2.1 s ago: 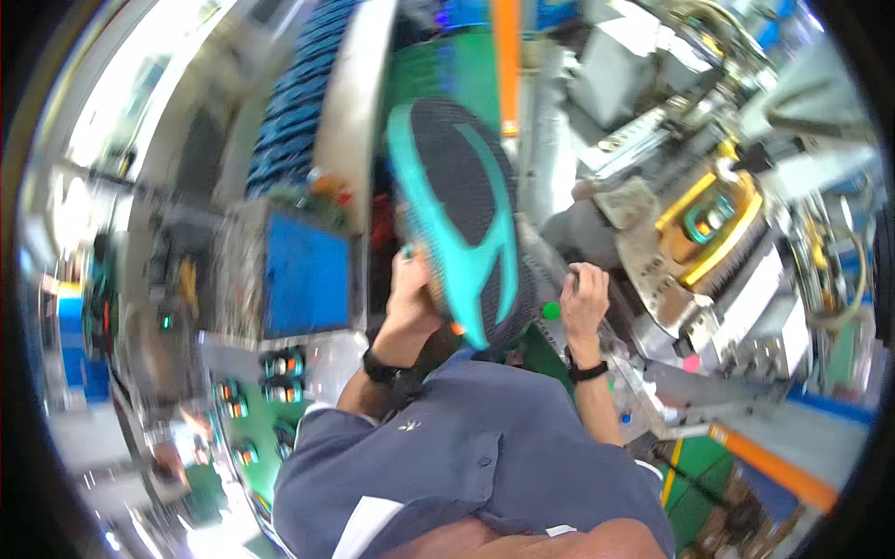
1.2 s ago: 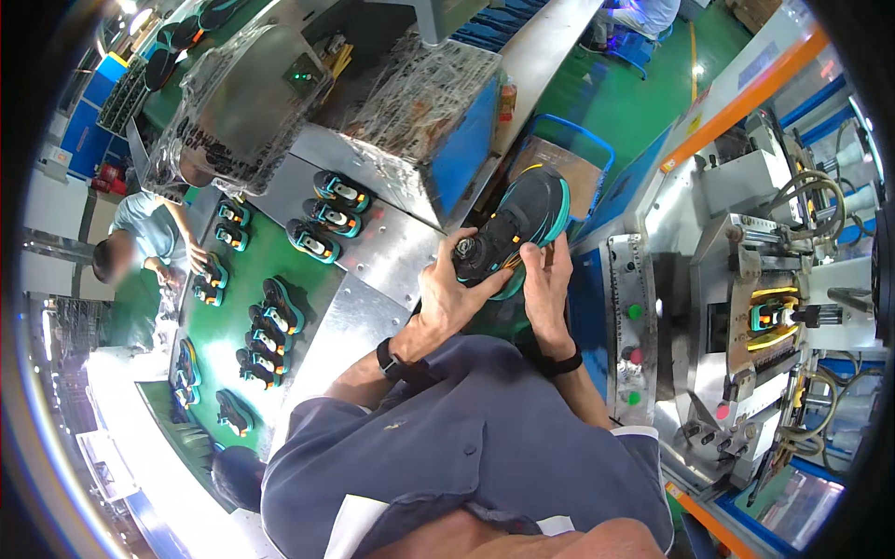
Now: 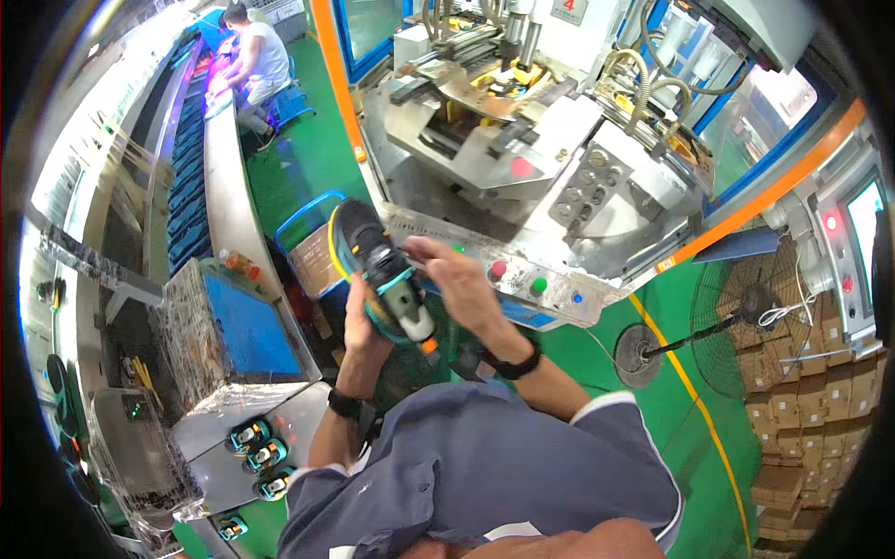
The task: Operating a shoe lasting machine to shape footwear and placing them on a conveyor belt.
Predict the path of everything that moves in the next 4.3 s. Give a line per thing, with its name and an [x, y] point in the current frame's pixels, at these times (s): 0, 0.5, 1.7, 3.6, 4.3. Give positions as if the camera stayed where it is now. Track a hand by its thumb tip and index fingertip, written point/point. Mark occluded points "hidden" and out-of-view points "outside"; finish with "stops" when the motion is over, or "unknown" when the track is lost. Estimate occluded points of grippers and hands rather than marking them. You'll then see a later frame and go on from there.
black and teal sneaker: [380, 273] [630, 219] [546, 133] hidden hidden
black and teal sneaker: hidden hidden [458, 115] [306, 504] [272, 510]
left hand: [360, 278]/[387, 259] [610, 182]/[598, 176] [433, 174]/[430, 166] [317, 515]/[322, 523] [494, 486]/[533, 475]
right hand: [424, 270]/[421, 233] [636, 240]/[650, 224] [552, 119]/[561, 122] [199, 118]/[198, 116] outside

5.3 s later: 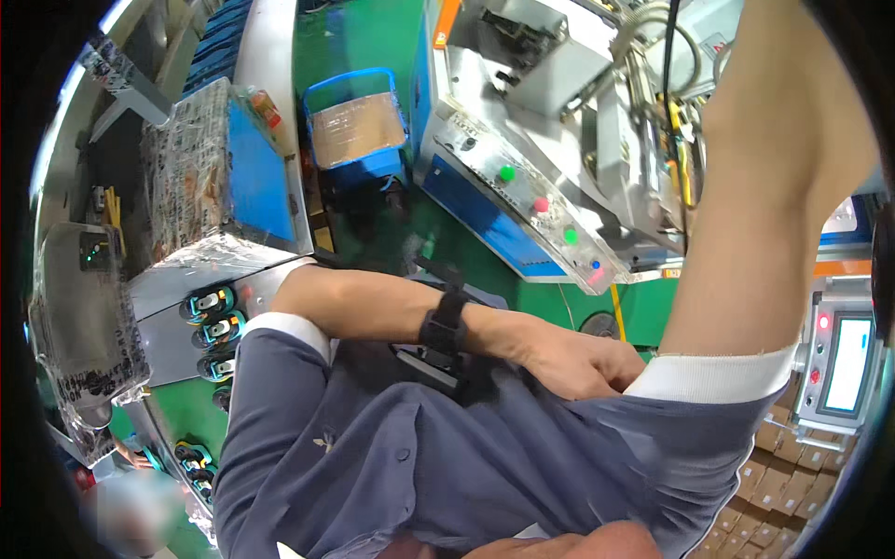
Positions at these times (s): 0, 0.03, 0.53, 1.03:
left hand: [631, 410]/[646, 415] [637, 408]/[650, 414] [637, 392]/[640, 405] [632, 348]/[646, 353]

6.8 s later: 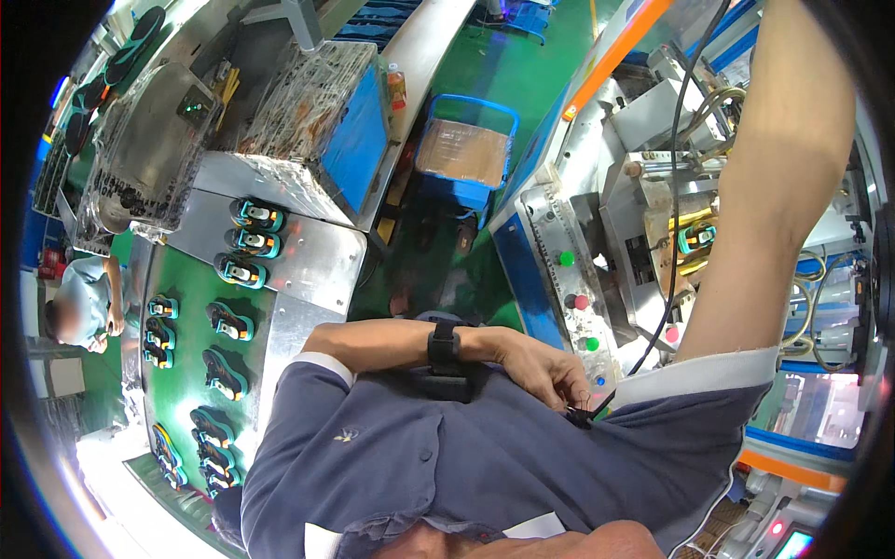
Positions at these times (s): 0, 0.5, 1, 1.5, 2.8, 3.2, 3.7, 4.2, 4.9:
black and teal sneaker: hidden hidden hidden [121, 60] [524, 86] [725, 316] [739, 332] [709, 246] [712, 219]
black and teal sneaker: [698, 238] [698, 238] [698, 238] [698, 238] [698, 238] [698, 238] [698, 234] [647, 192] [539, 137]
left hand: [559, 422]/[568, 428] [559, 411]/[561, 412] [514, 331]/[546, 313] [259, 240]/[266, 218] [468, 71]/[503, 70] [704, 246]/[692, 246] [691, 249]/[692, 227] [636, 180]/[626, 182] [510, 135]/[514, 136]

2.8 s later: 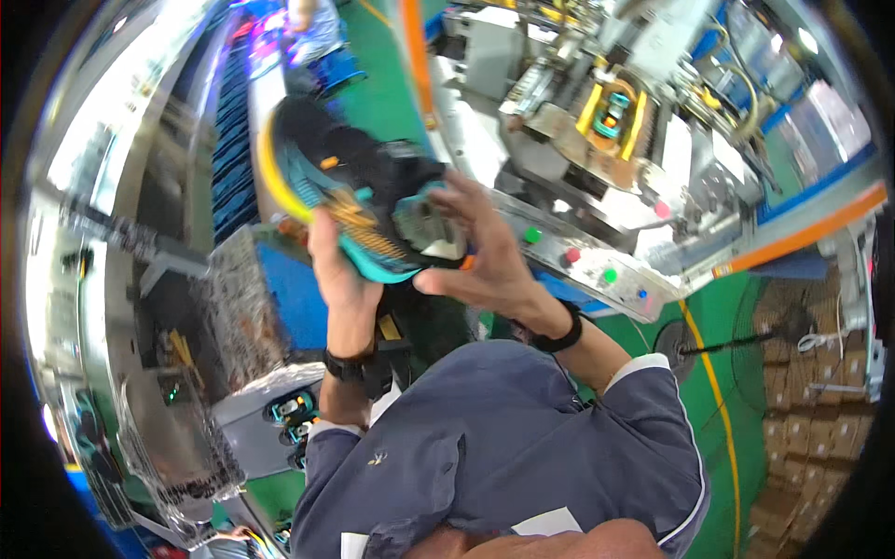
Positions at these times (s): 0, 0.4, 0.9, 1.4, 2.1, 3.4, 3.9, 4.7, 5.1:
black and teal sneaker: [361, 193] [687, 173] [710, 163] [626, 113] [608, 95] hidden hidden hidden hidden
black and teal sneaker: [611, 115] [611, 115] [610, 111] [539, 135] [422, 179] [355, 481] [331, 488] [328, 495] [328, 495]
black and teal sneaker: hidden hidden hidden hidden hidden [103, 460] [106, 452] [199, 335] [565, 192]
left hand: [317, 215]/[340, 180] [622, 126]/[613, 133] [616, 127]/[601, 110] [522, 134]/[518, 140] [401, 198]/[405, 194] [359, 477]/[361, 480] [344, 471]/[343, 490] [241, 398]/[286, 337] [549, 205]/[553, 182]
right hand: [418, 276]/[446, 165] [673, 198]/[684, 190] [717, 193]/[731, 197] [633, 106]/[645, 111] [557, 155]/[561, 152] [126, 321]/[122, 310] [98, 420]/[81, 408] [148, 169]/[144, 156] [635, 183]/[605, 161]

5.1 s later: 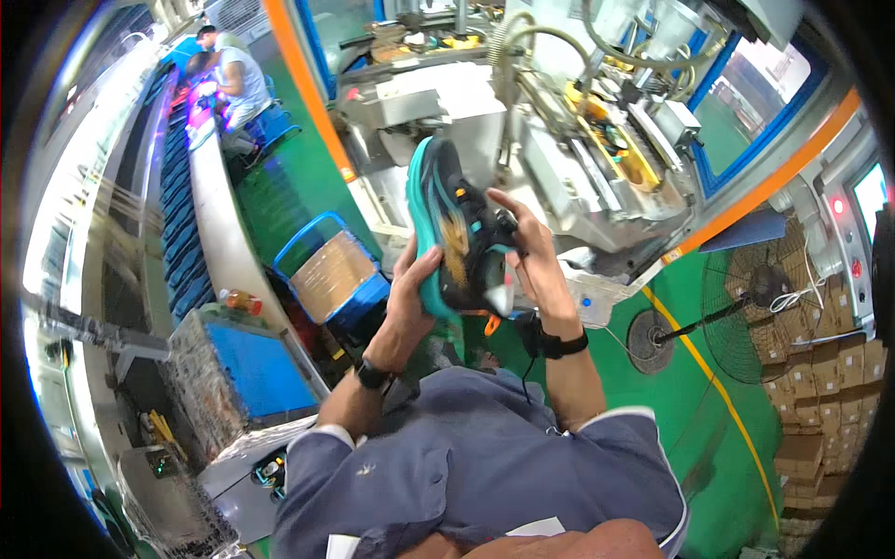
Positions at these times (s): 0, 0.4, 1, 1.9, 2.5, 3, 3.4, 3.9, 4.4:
black and teal sneaker: [456, 231] [611, 190] [598, 121] [517, 124] [517, 124] hidden hidden hidden hidden
black and teal sneaker: hidden [573, 128] [531, 133] [350, 253] [352, 477] outside [337, 535] [331, 549] [331, 549]
left hand: [439, 250]/[447, 221] [580, 158]/[562, 152] [531, 132]/[532, 130] [352, 275]/[348, 270] [358, 480]/[362, 478] [370, 553]/outside [351, 526]/[351, 545] [327, 530]/[321, 539] [245, 373]/[292, 344]
right hand: [524, 206]/[498, 186] [622, 197]/[636, 187] [603, 110]/[621, 112] [448, 241]/[448, 235] [340, 222]/[338, 215] unknown

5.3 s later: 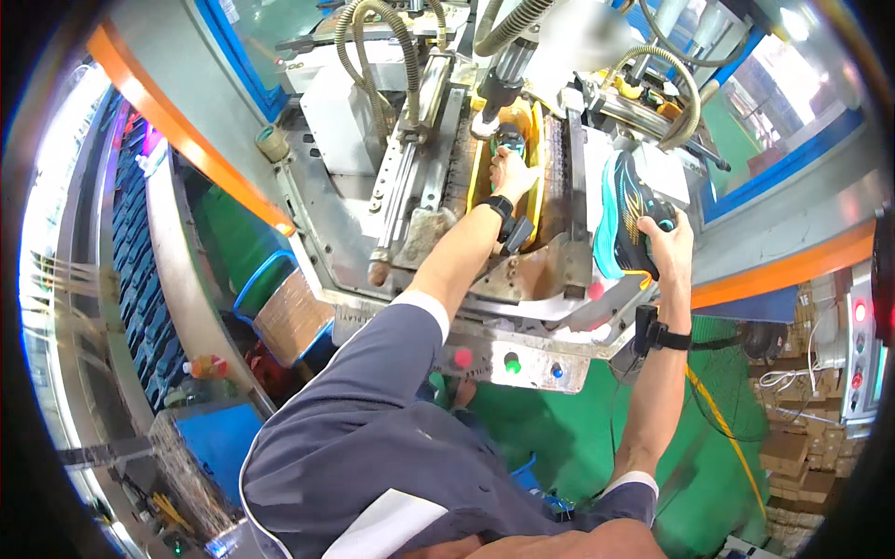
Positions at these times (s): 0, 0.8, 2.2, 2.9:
black and teal sneaker: [632, 221] [508, 159] hidden hidden
black and teal sneaker: [509, 151] [291, 331] outside outside
left hand: [533, 169]/[500, 150] [279, 373]/[273, 344] outside outside
right hand: [643, 220]/[660, 206] [499, 146]/[519, 141] [80, 301]/[87, 271] [227, 122]/[287, 72]

